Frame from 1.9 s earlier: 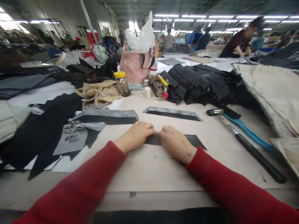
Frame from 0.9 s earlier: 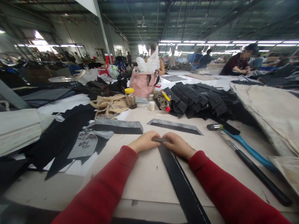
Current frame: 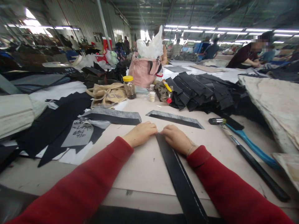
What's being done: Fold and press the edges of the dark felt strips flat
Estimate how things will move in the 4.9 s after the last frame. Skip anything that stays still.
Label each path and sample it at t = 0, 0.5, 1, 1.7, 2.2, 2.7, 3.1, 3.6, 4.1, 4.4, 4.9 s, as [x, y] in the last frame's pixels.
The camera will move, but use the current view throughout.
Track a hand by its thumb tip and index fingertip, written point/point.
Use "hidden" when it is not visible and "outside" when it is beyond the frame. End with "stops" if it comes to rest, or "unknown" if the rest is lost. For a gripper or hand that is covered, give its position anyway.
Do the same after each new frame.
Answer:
dark felt strip with folded edges: [177, 171] [178, 171] [178, 172] [179, 175] [177, 173] [183, 169] [183, 168] [181, 166] [175, 141] [182, 144] [182, 143]
left hand: [153, 133]/[157, 135] [157, 132]/[163, 126] [161, 136]/[165, 133] [163, 136]/[163, 138] [165, 137]/[165, 134] [163, 132]/[164, 134] [166, 132]/[164, 135] [162, 129]/[162, 132] [154, 131]/[155, 133] [155, 132]/[159, 129] [158, 129]/[159, 130]
right hand: [166, 136]/[160, 136] [166, 136]/[161, 136] [170, 132]/[166, 132] [171, 136]/[167, 139] [169, 140]/[170, 138] [172, 138]/[170, 135] [169, 132]/[171, 136] [169, 129]/[171, 137] [173, 133]/[170, 134] [165, 134]/[161, 132] [166, 133]/[162, 133]

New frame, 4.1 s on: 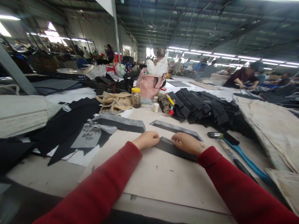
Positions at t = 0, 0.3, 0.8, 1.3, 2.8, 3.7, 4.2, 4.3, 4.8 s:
dark felt strip with folded edges: [177, 150] [183, 154] [184, 153] [184, 153] [178, 151] [182, 152] [187, 155] [186, 154] [174, 148]
left hand: [158, 139]/[158, 142] [158, 140]/[162, 138] [161, 137]/[162, 139] [162, 139]/[163, 141] [163, 144]/[165, 140] [162, 141]/[160, 144] [167, 141]/[166, 144] [167, 141]/[167, 144] [160, 132]/[159, 136]
right hand: [176, 143]/[172, 143] [168, 143]/[164, 141] [169, 142]/[165, 142] [169, 142]/[166, 143] [173, 147]/[178, 147] [174, 144]/[173, 144] [172, 144]/[171, 147] [172, 144]/[171, 147] [175, 141]/[174, 145]

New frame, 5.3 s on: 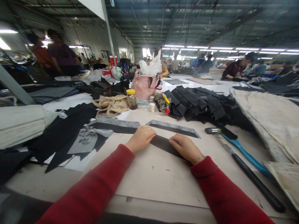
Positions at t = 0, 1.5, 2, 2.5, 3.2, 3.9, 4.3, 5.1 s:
wide dark felt strip with gray glued edges: [174, 128] [174, 129] [175, 148] [177, 153] stops
narrow dark felt strip: hidden [113, 122] [113, 122] [113, 122] [113, 122] [123, 123] [123, 124] [98, 110]
left hand: [155, 135]/[155, 136] [139, 122]/[137, 128] [136, 132]/[137, 130] [137, 134]/[138, 134] [137, 132]/[139, 134] [145, 132]/[147, 134] [139, 126]/[141, 128] [81, 105]/[83, 105]
right hand: [171, 140]/[170, 144] [169, 132]/[168, 134] [173, 153]/[171, 158] [146, 140]/[146, 143] [143, 140]/[145, 142] [149, 136]/[147, 137] [149, 136]/[150, 139] [142, 135]/[143, 139]

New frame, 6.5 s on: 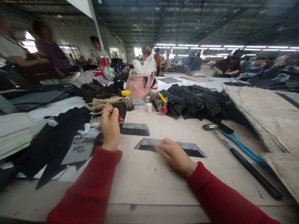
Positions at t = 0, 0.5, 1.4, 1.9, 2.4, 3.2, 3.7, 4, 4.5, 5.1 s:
narrow dark felt strip: [119, 111] [153, 142] [171, 140] [170, 149] stops
left hand: [117, 110]/[118, 111] [179, 157]/[180, 154] [141, 138]/[138, 141] [143, 143]/[139, 145] [143, 142]/[139, 145] [144, 142]/[139, 144] [143, 142]/[141, 141] [145, 142]/[146, 144] [141, 145]/[145, 144] [184, 154]/[191, 154]
right hand: [159, 150]/[157, 154] [170, 141]/[166, 145] [194, 140]/[194, 144] [193, 147]/[198, 153] [191, 147]/[198, 154] [193, 149]/[199, 154] [192, 150]/[197, 154] [196, 151]/[194, 149] [202, 156]/[197, 149] [238, 115]/[241, 95]

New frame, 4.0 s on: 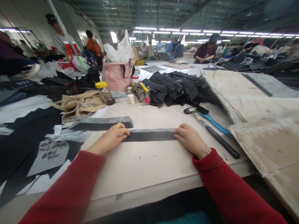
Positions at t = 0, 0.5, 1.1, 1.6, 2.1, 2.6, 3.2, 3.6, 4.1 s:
left hand: [126, 135]/[129, 136] [122, 138]/[128, 137] [166, 139]/[172, 138] [161, 139]/[168, 137] [124, 137]/[130, 137] [175, 136]/[180, 136] [175, 137]/[178, 133] stops
right hand: [176, 135]/[174, 133] [181, 138]/[177, 133] [204, 95]/[207, 75] [171, 141]/[165, 135] [175, 140]/[171, 136] [189, 132]/[185, 129] [183, 134]/[181, 132] [182, 134]/[181, 131] [182, 133]/[178, 131]

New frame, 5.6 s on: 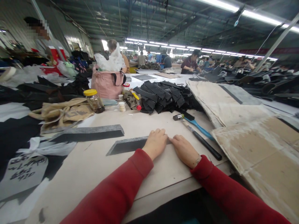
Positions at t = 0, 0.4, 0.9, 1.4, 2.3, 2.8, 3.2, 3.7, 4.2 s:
wide dark felt strip with gray glued edges: [142, 143] [141, 144] [142, 144] [142, 145] [142, 147] [142, 145] [144, 146] [148, 144] [147, 143]
narrow dark felt strip: [141, 144] [141, 144] [141, 144] [141, 144] [142, 149] [143, 147] [144, 148] [147, 146] [147, 145]
left hand: [166, 139]/[167, 138] [166, 140]/[164, 137] [166, 140]/[163, 135] [166, 141]/[163, 135] [157, 137]/[162, 136] [158, 138]/[161, 140] [155, 138]/[160, 139] [154, 138]/[159, 137] [155, 140]/[159, 141]
right hand: [175, 144]/[169, 143] [180, 150]/[175, 148] [180, 125]/[175, 122] [171, 131]/[167, 132] [165, 134]/[164, 137] [167, 139]/[165, 140] [170, 141]/[167, 142] [170, 138]/[162, 136] [164, 143]/[164, 143]

